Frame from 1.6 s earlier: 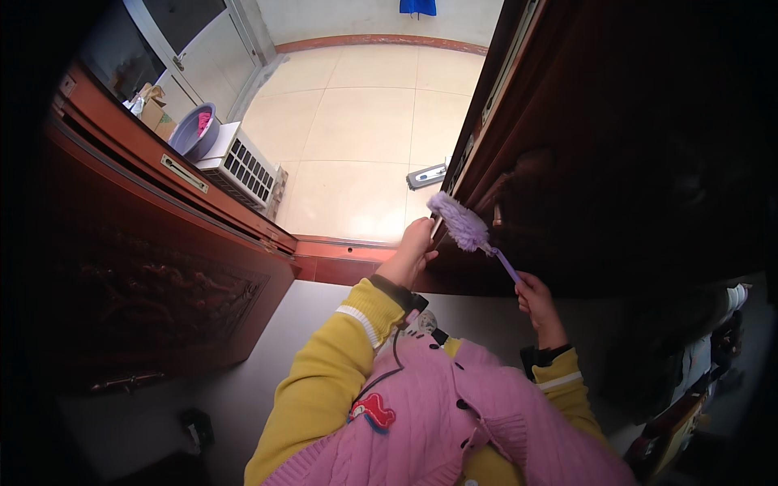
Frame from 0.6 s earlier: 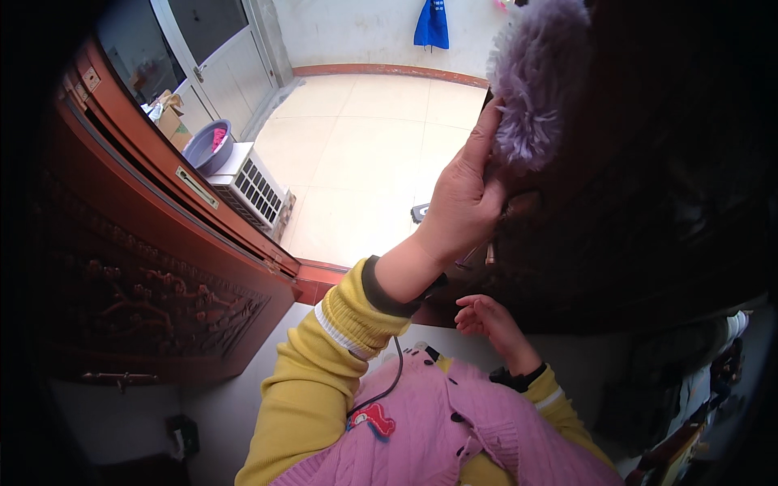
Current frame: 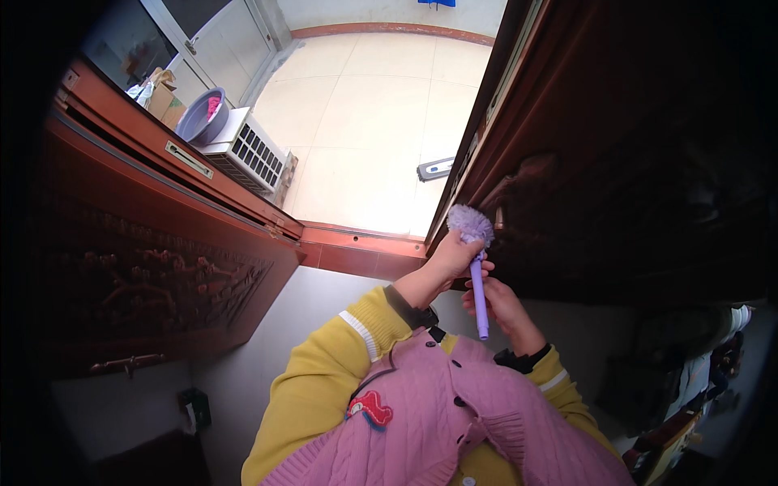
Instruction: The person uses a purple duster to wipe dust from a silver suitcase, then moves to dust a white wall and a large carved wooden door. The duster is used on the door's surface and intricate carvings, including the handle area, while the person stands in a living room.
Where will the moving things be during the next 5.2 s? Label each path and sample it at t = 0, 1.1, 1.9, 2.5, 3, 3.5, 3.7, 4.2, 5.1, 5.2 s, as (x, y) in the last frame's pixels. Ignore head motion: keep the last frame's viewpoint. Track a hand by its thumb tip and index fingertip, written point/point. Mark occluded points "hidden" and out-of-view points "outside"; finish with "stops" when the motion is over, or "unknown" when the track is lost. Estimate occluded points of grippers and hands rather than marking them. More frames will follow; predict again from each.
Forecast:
purple fluffy duster: (473, 241) (463, 243) (510, 256) (465, 250) (464, 247) (242, 284) (125, 262) (38, 251) hidden hidden
left hand: (481, 239)/(475, 240) (465, 243)/(450, 232) (464, 220)/(443, 193) (404, 220)/(396, 210) (174, 285)/(170, 277) (127, 334)/(117, 334) (103, 311)/(90, 311) unknown
right hand: (481, 276)/(468, 285) (477, 271)/(462, 276) (505, 249)/(506, 256) (472, 248)/(475, 254) (468, 250)/(466, 256) (279, 308)/(274, 294) (174, 284)/(149, 269) (66, 205)/(52, 209) unknown

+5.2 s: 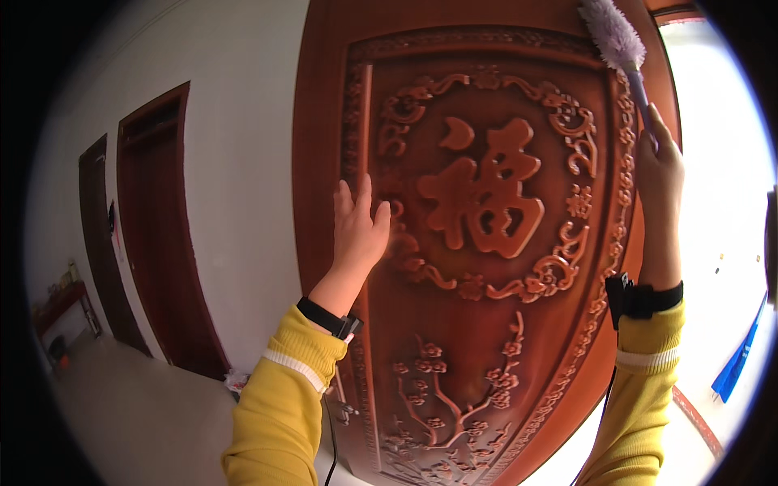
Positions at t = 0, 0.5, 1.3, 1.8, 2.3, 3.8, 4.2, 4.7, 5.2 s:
purple fluffy duster: (622, 49) (332, 251) (571, 141) (493, 260) (589, 287) (574, 231) (577, 292) (580, 360) (582, 408)
left hand: (387, 205)/(366, 175) (335, 250)/(308, 235) (386, 285)/(361, 254) (395, 339)/(373, 309) (457, 353)/(446, 313) (454, 315)/(437, 272) (436, 344)/(422, 307) (498, 385)/(499, 344) (526, 408)/(536, 372)
right hand: (645, 131)/(648, 106) (393, 239)/(373, 229) (574, 265)/(594, 227) (551, 354)/(547, 322) (565, 390)/(581, 365) (560, 334)/(574, 292) (559, 391)/(575, 361) (551, 436)/(567, 409) (547, 460)/(567, 438)

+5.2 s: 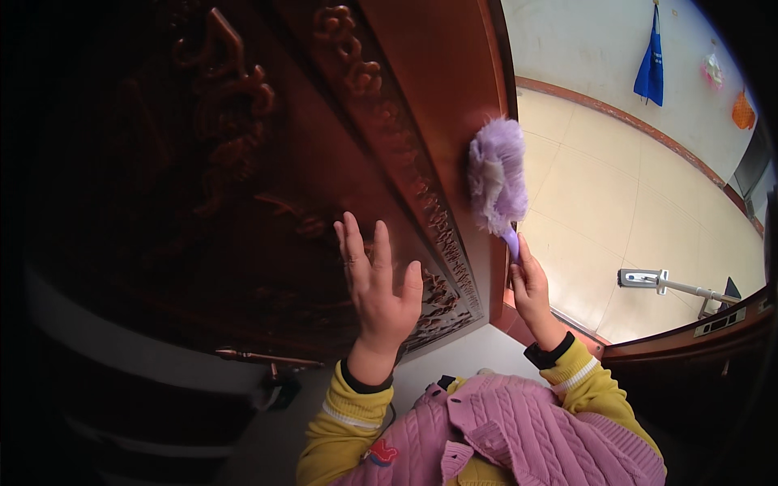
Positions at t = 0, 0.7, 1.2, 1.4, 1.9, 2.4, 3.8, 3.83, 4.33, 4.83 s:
purple fluffy duster: (501, 192) (423, 205) (348, 304) (328, 229) (294, 320) (289, 331) (400, 293) (398, 275) (448, 260) (460, 286)
left hand: (414, 264)/(380, 220) (377, 282)/(336, 252) (305, 314)/(260, 303) (291, 324)/(254, 317) (285, 337)/(264, 334) (289, 347)/(279, 348) (386, 324)/(392, 319) (388, 323)/(393, 318) (405, 318)/(410, 312) (417, 315)/(418, 307)
right hand: (507, 274)/(509, 239) (491, 274)/(477, 243) (448, 298)/(408, 279) (414, 306)/(378, 282) (382, 315)/(345, 310) (371, 323)/(332, 318) (480, 278)/(449, 270) (485, 272)/(455, 261) (524, 264)/(502, 248) (525, 284)/(507, 271)

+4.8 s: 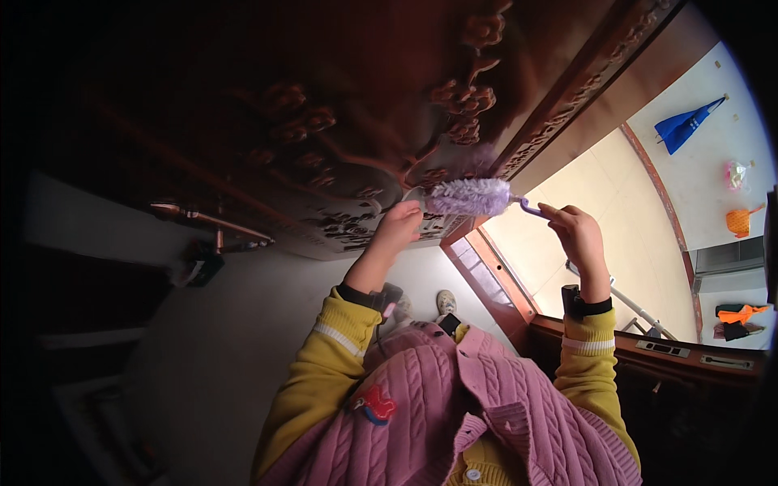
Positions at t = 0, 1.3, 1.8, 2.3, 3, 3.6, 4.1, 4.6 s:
purple fluffy duster: (483, 198) (497, 218) (646, 86) (432, 208) (371, 220) (226, 124) (386, 160) (433, 185)
left hand: (422, 212)/(419, 203) (443, 213)/(422, 203) (405, 181)/(385, 163) (359, 203)/(323, 195) (322, 216)/(286, 214) (289, 224)/(266, 224) (332, 212)/(301, 209) (408, 205)/(381, 195)
right hand: (550, 226)/(541, 205) (537, 224)/(526, 218) (606, 170)/(616, 140) (501, 219)/(488, 202) (434, 225)/(405, 210) (367, 197)/(311, 162) (498, 197)/(476, 171) (510, 220)/(497, 198)

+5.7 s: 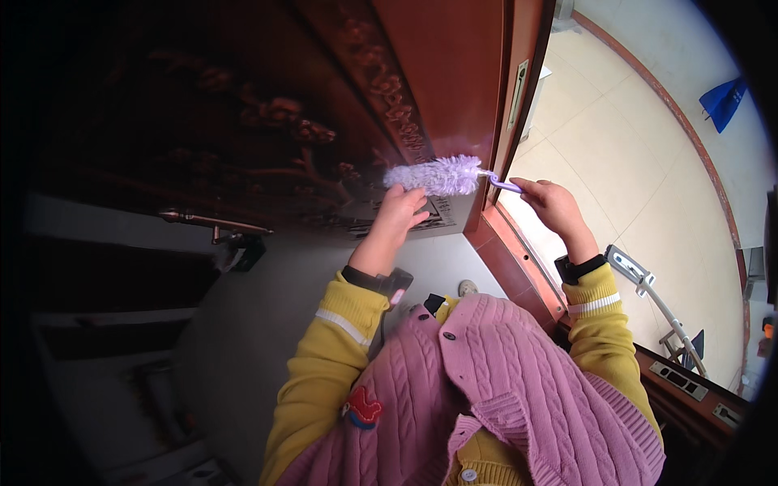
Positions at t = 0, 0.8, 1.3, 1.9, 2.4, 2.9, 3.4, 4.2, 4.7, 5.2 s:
purple fluffy duster: (450, 176) (467, 200) (494, 215) (402, 193) (403, 196) (312, 158) (277, 199) (298, 63) hidden hidden
left hand: (424, 189)/(415, 181) (431, 213)/(423, 208) (429, 221)/(419, 216) (390, 203)/(390, 203) (354, 199)/(360, 195) (305, 197)/(309, 190) (271, 198)/(278, 187) (205, 197)/(190, 168) (129, 164)/(93, 150) unknown
right hand: (524, 195)/(515, 181) (520, 217)/(517, 213) (510, 229)/(503, 222) (484, 216)/(475, 202) (460, 213)/(450, 197) (434, 199)/(416, 174) (366, 209)/(334, 190) (329, 218)/(335, 163) (219, 98)/outside unknown

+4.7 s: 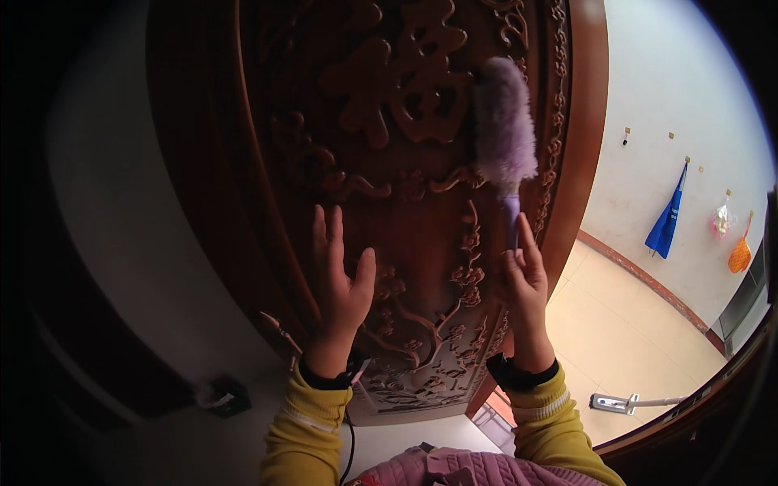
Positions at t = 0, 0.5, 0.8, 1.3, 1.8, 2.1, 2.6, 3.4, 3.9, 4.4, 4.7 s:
purple fluffy duster: (507, 146) (369, 111) (537, 5) (423, 22) (556, 95) (481, 135) (574, 129) (399, 158) (434, 123) (266, 208) (273, 234)
left hand: (367, 251)/(339, 209) (337, 154)/(310, 102) (307, 118)/(276, 74) (273, 159)/(239, 122) (372, 157)/(344, 105) (417, 169)/(397, 110) (414, 173)/(402, 111) (344, 189)/(303, 140) (305, 211)/(263, 169) (232, 239)/(191, 213) (217, 247)/(212, 231)
right hand: (504, 256)/(518, 219) (466, 211)/(450, 159) (512, 85)/(528, 50) (470, 154)/(468, 103) (536, 215)/(550, 175) (528, 255)/(531, 215) (551, 237)/(566, 205) (471, 264)/(468, 222) (457, 259)/(459, 216) (347, 294)/(328, 258) (339, 323)/(321, 289)

